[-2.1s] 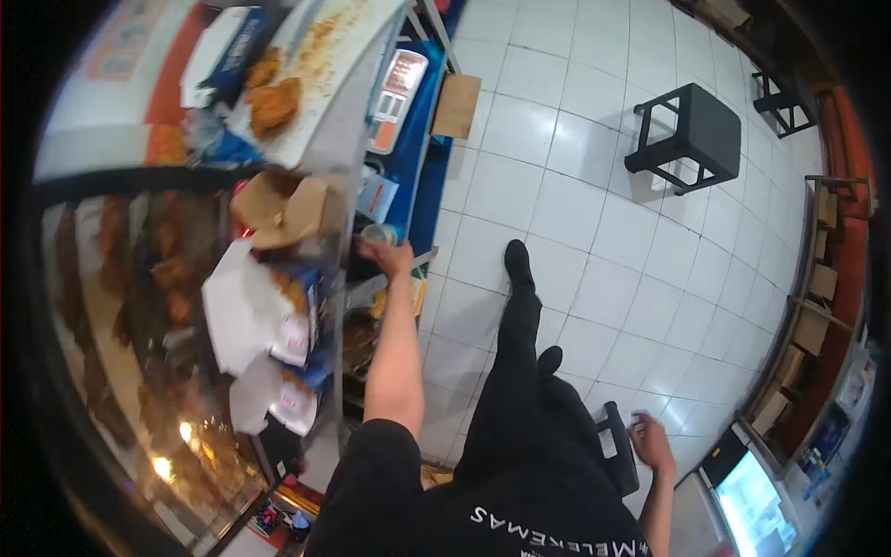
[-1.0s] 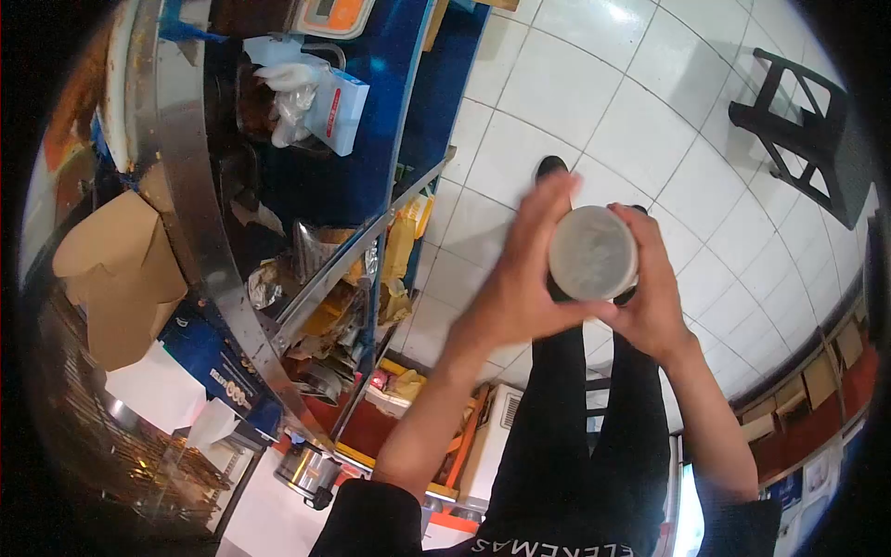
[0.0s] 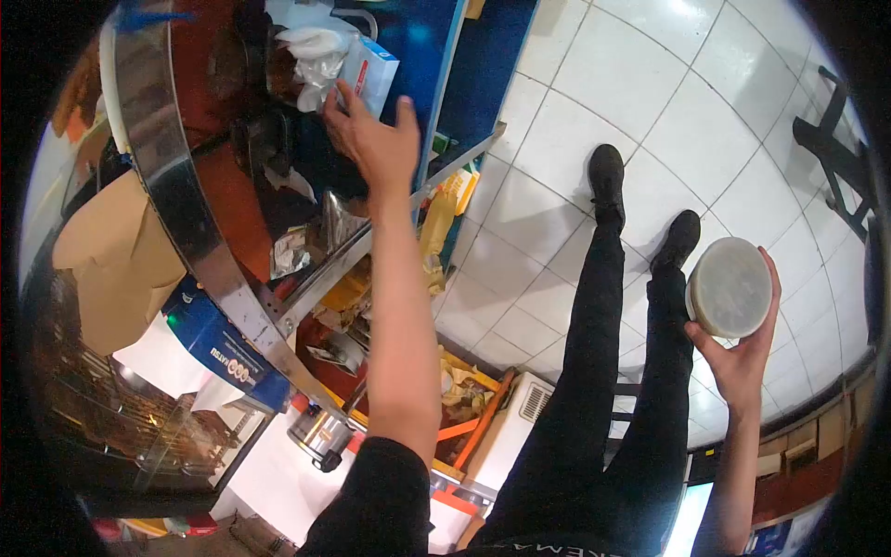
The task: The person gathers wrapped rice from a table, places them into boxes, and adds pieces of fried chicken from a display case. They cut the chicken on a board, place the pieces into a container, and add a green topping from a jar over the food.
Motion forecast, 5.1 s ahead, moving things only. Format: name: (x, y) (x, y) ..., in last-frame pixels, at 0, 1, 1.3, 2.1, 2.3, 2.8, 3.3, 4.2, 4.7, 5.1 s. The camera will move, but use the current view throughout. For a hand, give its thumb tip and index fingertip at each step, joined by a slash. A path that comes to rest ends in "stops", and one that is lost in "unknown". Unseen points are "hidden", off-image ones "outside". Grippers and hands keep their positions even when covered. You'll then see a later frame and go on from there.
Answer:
clear jar of green topping: (727, 291) (639, 377) (623, 408) (542, 491) (534, 499) (532, 480) (532, 465) (659, 384) (635, 410) (493, 519)
round translucent jar lid: (732, 287) (655, 375) (626, 413) (525, 482) (535, 477) (525, 462) (523, 443) (580, 387) (561, 410) (517, 494)
light blue box of plastic gloves: (362, 77) hidden hidden (362, 96) stops
left hand: (400, 103)/(343, 79) (663, 389)/(630, 336) (643, 418)/(612, 382) (550, 498)/(533, 475) (543, 506)/(523, 484) (544, 492)/(521, 468) (547, 478)/(518, 450) (631, 437)/(569, 392) (608, 459)/(554, 414) (544, 513)/(516, 495)
right hand: (689, 326)/(758, 252) (645, 413)/(647, 346) (613, 437)/(631, 386) (540, 498)/(514, 479) (543, 492)/(528, 465) (529, 457)/(540, 441) (540, 457)/(556, 440) (668, 408)/(678, 360) (640, 437)/(654, 390) (496, 555)/(517, 513)

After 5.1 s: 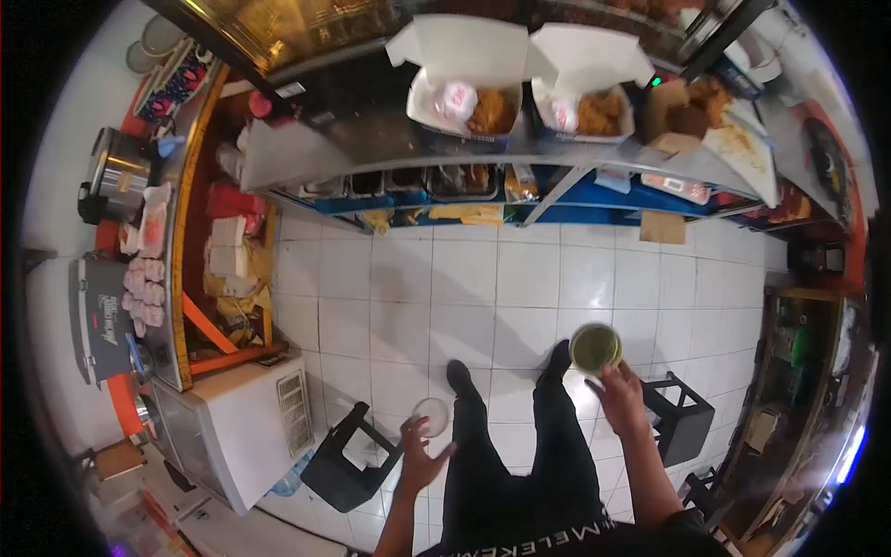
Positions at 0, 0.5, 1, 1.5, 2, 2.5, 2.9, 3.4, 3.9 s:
clear jar of green topping: (596, 348) (752, 163) (727, 99) (717, 92) (728, 102) (723, 107) (726, 117) (713, 96) (714, 88)
round translucent jar lid: (430, 416) (405, 392) (426, 375) (405, 315) (396, 290) (400, 281) (397, 287) (397, 280) (396, 288)
left hand: (454, 447)/(425, 419) (420, 400)/(400, 392) (441, 383)/(423, 376) (418, 325)/(397, 318) (406, 297)/(388, 291) (409, 288)/(392, 284) (406, 291)/(392, 288) (406, 288)/(391, 284) (403, 295)/(394, 294)
right hand: (610, 367)/(601, 352) (760, 180)/(754, 181) (727, 109)/(738, 115) (714, 103)/(732, 107) (722, 109)/(740, 118) (718, 118)/(740, 124) (723, 128)/(746, 134) (709, 106)/(731, 113) (706, 96)/(728, 106)

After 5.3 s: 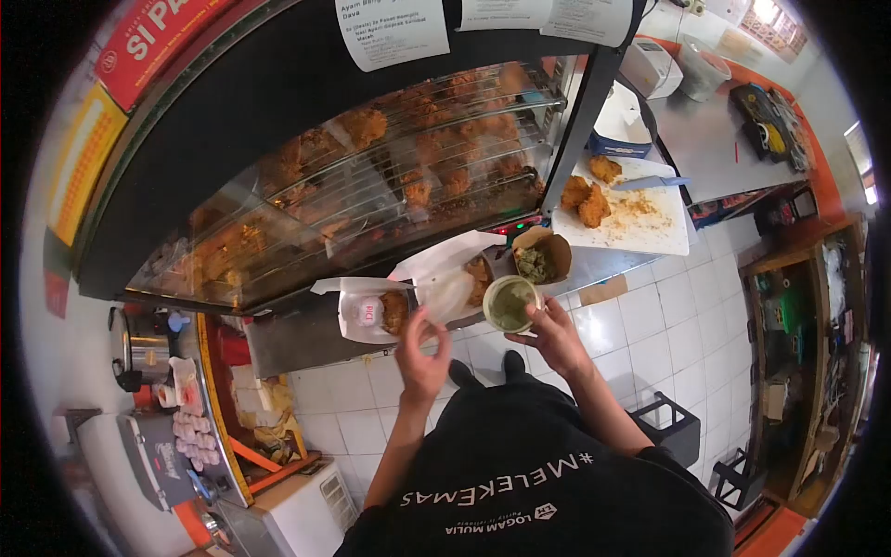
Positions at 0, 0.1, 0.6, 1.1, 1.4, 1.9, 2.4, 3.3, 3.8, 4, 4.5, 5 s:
clear jar of green topping: (512, 304) (513, 304) (528, 316) (536, 320) (534, 326) (541, 349) (527, 343) (468, 379) (451, 387) (453, 384) (481, 381) (518, 331)
round translucent jar lid: (448, 297) (483, 297) (527, 323) (509, 333) (498, 339) (520, 354) (515, 344) (468, 380) (451, 387) (453, 384) (482, 379) (518, 328)
left hand: (444, 332)/(427, 312) (469, 328)/(464, 307) (545, 351)/(531, 304) (542, 349)/(497, 288) (528, 354)/(483, 301) (528, 395)/(551, 326) (545, 382)/(486, 288) (465, 393)/(424, 366) (445, 397)/(408, 374) (448, 395)/(410, 369) (475, 391)/(454, 369) (517, 333)/(509, 334)
right hand: (530, 306)/(525, 295) (530, 306)/(524, 292) (559, 306)/(535, 299) (553, 321)/(540, 292) (536, 362)/(536, 289) (548, 299)/(505, 324) (546, 297)/(511, 312) (552, 258)/(557, 252) (560, 271)/(559, 268) (562, 267)/(559, 264) (564, 272)/(563, 266) (571, 270)/(569, 267)

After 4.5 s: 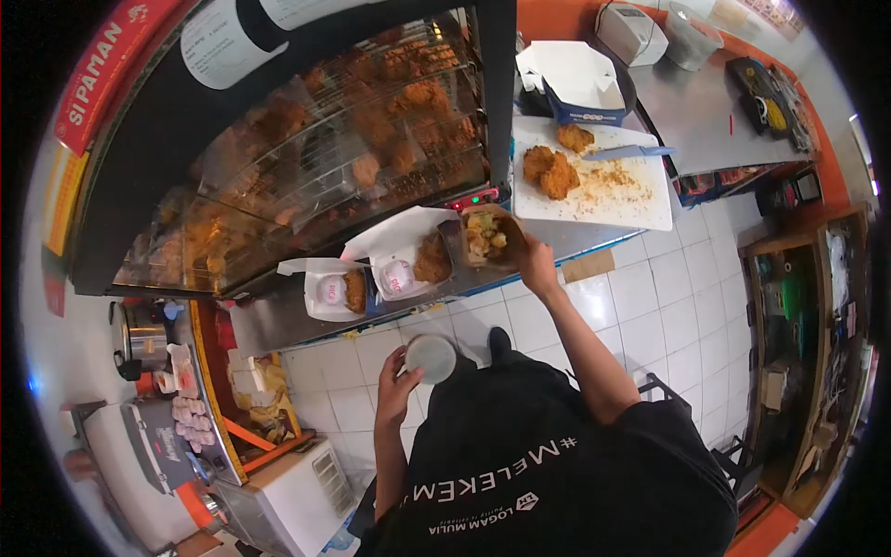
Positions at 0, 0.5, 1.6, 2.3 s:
clear jar of green topping: (429, 359) (486, 308) hidden hidden
round translucent jar lid: (430, 358) (486, 306) hidden hidden
left hand: (421, 369)/(404, 347) (483, 311)/(477, 312) (371, 311)/(370, 311) (375, 277)/(363, 273)
right hand: (520, 247)/(519, 240) (528, 245)/(527, 242) (542, 234)/(541, 217) (324, 14)/outside

